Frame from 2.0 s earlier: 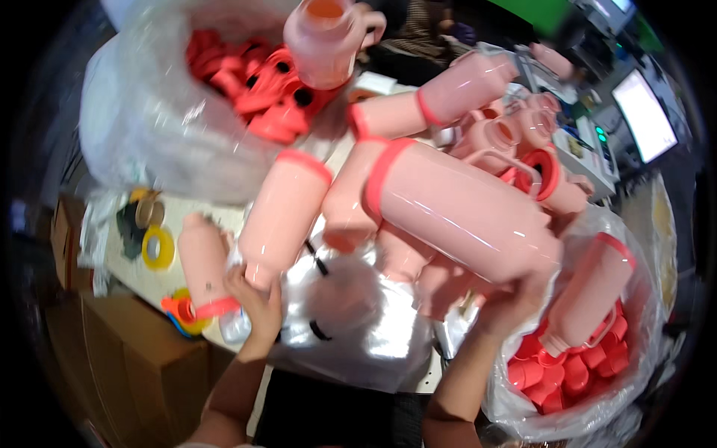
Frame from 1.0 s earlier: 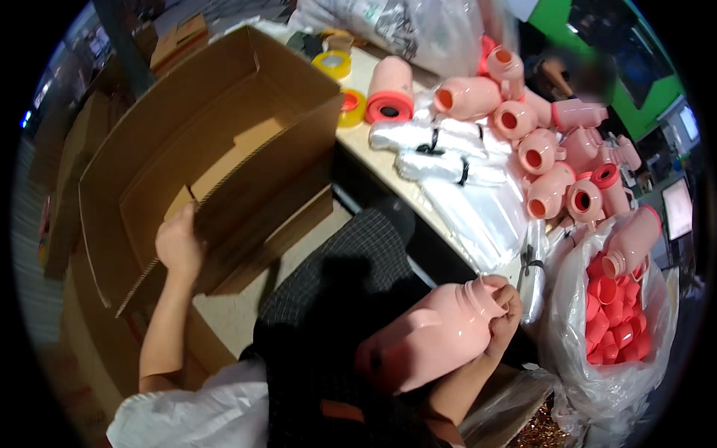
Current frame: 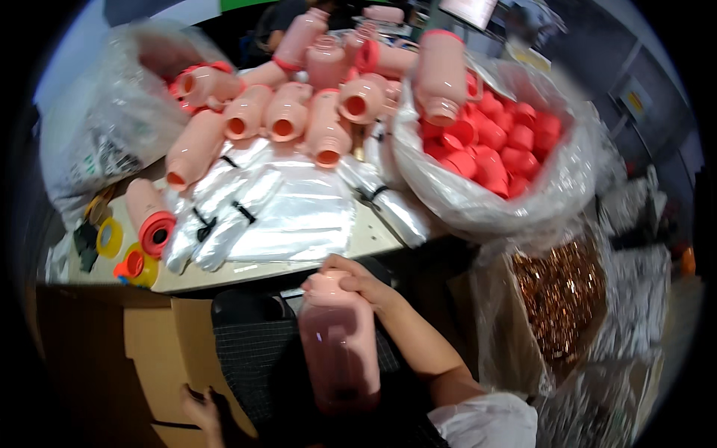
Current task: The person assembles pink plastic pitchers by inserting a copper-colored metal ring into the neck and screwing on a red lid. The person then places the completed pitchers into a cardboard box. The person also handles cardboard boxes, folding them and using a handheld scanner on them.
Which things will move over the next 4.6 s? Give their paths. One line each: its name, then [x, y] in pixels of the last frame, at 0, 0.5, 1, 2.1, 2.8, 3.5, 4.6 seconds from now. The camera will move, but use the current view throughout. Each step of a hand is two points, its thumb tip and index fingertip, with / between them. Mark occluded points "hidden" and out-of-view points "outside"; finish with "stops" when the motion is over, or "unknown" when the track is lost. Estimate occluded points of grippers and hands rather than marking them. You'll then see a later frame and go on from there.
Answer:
pink plastic pitcher: [338, 339] [356, 346] [338, 351] [310, 351] [308, 353] [317, 361] [277, 276]
open cardboard box: [140, 364] [151, 381] stops
copper-colored metal ring: hidden hidden [540, 282] [305, 318] [307, 334] [315, 356] [305, 303]
left hand: [203, 389]/[185, 381] [295, 319]/[294, 284] [283, 299]/[289, 279] [284, 304]/[291, 287] [289, 325]/[283, 304] [288, 323]/[300, 313] [277, 319]/[273, 290]
right hand: [341, 285]/[323, 276] [335, 298]/[335, 277] [528, 283]/[531, 282] [318, 316]/[325, 308] [324, 318]/[329, 313] [312, 310]/[305, 304] [462, 168]/[488, 146]

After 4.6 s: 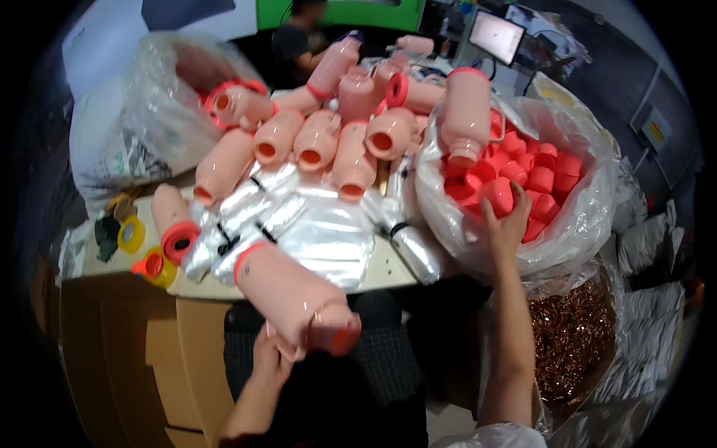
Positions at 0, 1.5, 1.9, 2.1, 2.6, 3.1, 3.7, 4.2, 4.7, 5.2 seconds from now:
pink plastic pitcher: [294, 298] [345, 358] [345, 358] [329, 350] [173, 404] outside hidden hidden hidden hidden
pink plastic pitcher: [174, 222] [174, 222] [174, 222] [174, 222] [174, 222] [169, 219] [232, 276] [285, 330] [320, 371] [321, 375]
copper-colored metal ring: hidden hidden hidden hidden hidden hidden hidden hidden [537, 351] [565, 324]
red plastic lid: [499, 196] hidden [291, 397] [259, 421] outside hidden hidden hidden hidden hidden
clear plastic bag: hidden [350, 263] [360, 302] [331, 339] [176, 401] [228, 446] hidden hidden hidden hidden
left hand: [287, 338]/[288, 310] [342, 294]/[345, 295] [312, 308]/[312, 305] [297, 379]/[284, 346] [172, 421]/[166, 406] outside/[218, 443] [146, 286]/[163, 249] [183, 288]/[204, 245] [299, 323]/[303, 294] [304, 326]/[308, 305]
right hand: [483, 211]/[510, 190] [358, 297]/[357, 295] [417, 314]/[418, 315] [358, 377]/[364, 363] [232, 430]/[210, 413] [196, 240]/[175, 222] [307, 271]/[284, 283] [390, 320]/[377, 290] [532, 355]/[537, 352] [559, 328]/[559, 325]

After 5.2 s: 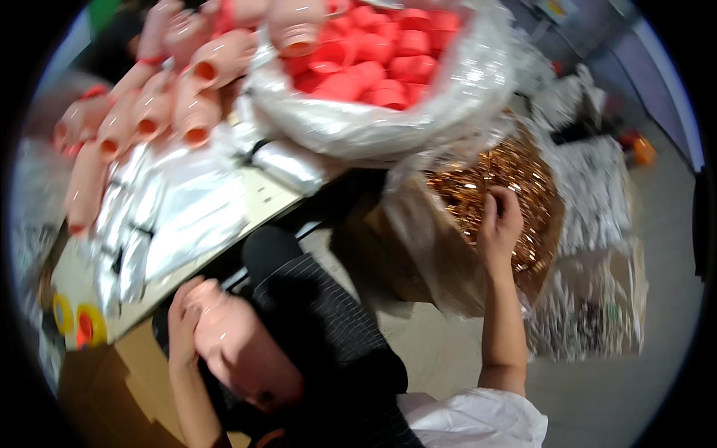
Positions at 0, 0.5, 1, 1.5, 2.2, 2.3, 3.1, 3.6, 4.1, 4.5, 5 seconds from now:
pink plastic pitcher: [244, 347] [229, 354] [225, 358] [232, 351] [259, 324] [266, 322] [225, 325] [255, 319] [252, 320] [252, 320] [156, 397]
copper-colored metal ring: [492, 190] [221, 329] [224, 342] [222, 355] hidden hidden hidden hidden hidden hidden hidden
red plastic lid: hidden hidden hidden hidden [367, 75] [385, 75] hidden hidden hidden [235, 386] outside
clear plastic bag: hidden hidden hidden hidden hidden hidden hidden [197, 210] [208, 201] [237, 256] [146, 387]
left hand: [202, 305]/[201, 279] [190, 320]/[193, 296] [206, 337]/[193, 313] [198, 341]/[207, 322] [253, 359]/[241, 331] [253, 361]/[239, 330] [211, 372]/[193, 336] [210, 234]/[208, 237] [204, 241]/[217, 247] [205, 298]/[198, 290] outside/[164, 445]
right hand: [486, 198]/[484, 193] [227, 296]/[218, 293] [233, 325]/[233, 313] [211, 317]/[214, 315] [349, 75]/[379, 73] [348, 79]/[376, 77] [294, 327]/[279, 299] [250, 278]/[236, 266] [247, 236]/[245, 236] [303, 263]/[308, 262] [260, 446]/[226, 428]

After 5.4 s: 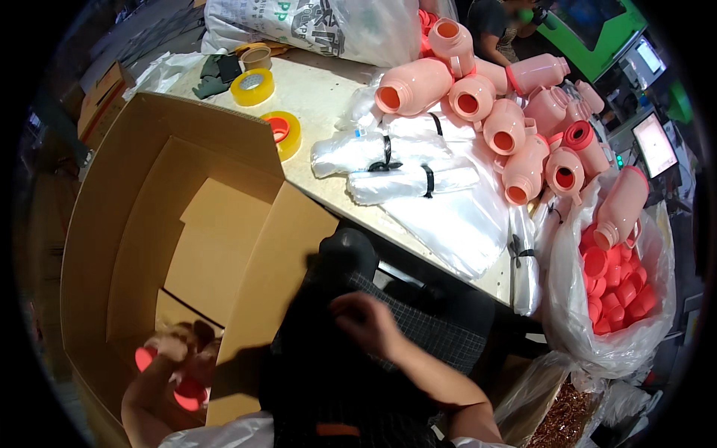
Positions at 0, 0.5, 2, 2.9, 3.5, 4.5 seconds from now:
pink plastic pitcher: [414, 86] [434, 84] [416, 345] [418, 348] [406, 346] [427, 288]
copper-colored metal ring: hidden hidden [563, 367] [427, 333] [412, 333] [442, 285]
left hand: [181, 361]/[181, 352] [209, 294]/[210, 269] [449, 302]/[449, 274] [423, 321]/[430, 295] [403, 299]/[407, 301] [418, 325]/[421, 327]
right hand: [339, 318]/[335, 303] [423, 109]/[428, 101] [557, 375]/[561, 367] [449, 329]/[444, 314] [448, 310]/[427, 300] [601, 281]/[612, 271]

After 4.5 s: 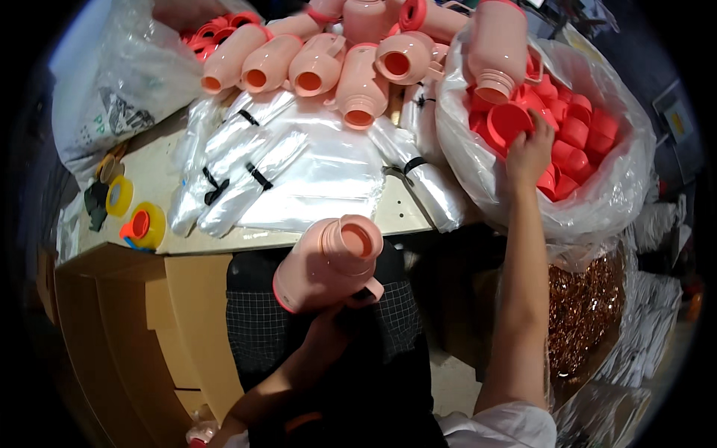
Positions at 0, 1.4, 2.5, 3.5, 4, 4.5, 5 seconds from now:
pink plastic pitcher: [327, 264] [335, 267] [359, 332] [335, 317] [153, 386] [190, 431] hidden
pink plastic pitcher: [317, 64] [317, 64] [317, 64] [317, 64] [317, 64] [317, 64] [326, 76]
copper-colored metal ring: [339, 253] [421, 320] hidden hidden hidden hidden hidden
red plastic lid: [510, 124] [433, 332] hidden [290, 375] [160, 434] outside hidden
clear plastic bag: hidden hidden [332, 180] [344, 293] [161, 378] [193, 425] hidden
left hand: [340, 304]/[347, 303] [331, 308]/[320, 288] [303, 188]/[304, 195] [291, 350]/[279, 318] [162, 400]/[151, 379] [193, 417]/[188, 410] [205, 308]/[199, 288]
right hand: [524, 134]/[531, 114] [428, 351]/[453, 319] [379, 266]/[381, 272] [357, 350]/[359, 340] [249, 433]/[215, 409] [306, 216]/[312, 199] [343, 86]/[373, 52]

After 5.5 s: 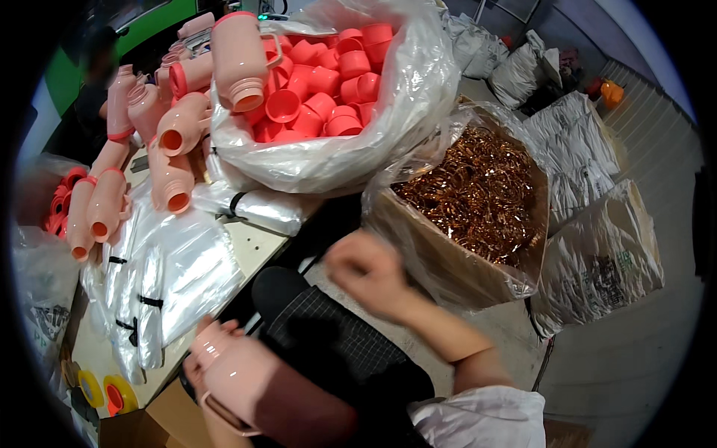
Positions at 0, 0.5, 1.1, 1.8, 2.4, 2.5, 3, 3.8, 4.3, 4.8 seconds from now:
pink plastic pitcher: [269, 386] [253, 384] [276, 375] [262, 395] [278, 401] [279, 394] [266, 373] [230, 345] [255, 366] [275, 357]
copper-colored metal ring: hidden [424, 174] [248, 312] [250, 385] [273, 399] [274, 392] [303, 408] [279, 362] hidden hidden
red plastic lid: hidden hidden hidden [285, 104] [285, 104] [285, 104] [285, 104] [287, 129] hidden hidden
left hand: [193, 343]/[209, 313] [211, 346]/[203, 325] [202, 340]/[208, 312] [230, 385]/[214, 364] [231, 380]/[228, 360] [229, 372]/[229, 356] [269, 409]/[257, 385] [244, 389]/[215, 366] [245, 412]/[222, 388] [199, 291]/[200, 294]
right hand: [337, 265]/[334, 257] [428, 180]/[426, 178] [282, 308]/[278, 303] [257, 362]/[258, 360] [238, 360]/[229, 363] [238, 354]/[230, 361] [307, 345]/[297, 339] [283, 137]/[294, 107] [287, 344]/[275, 306] [260, 322]/[244, 309]

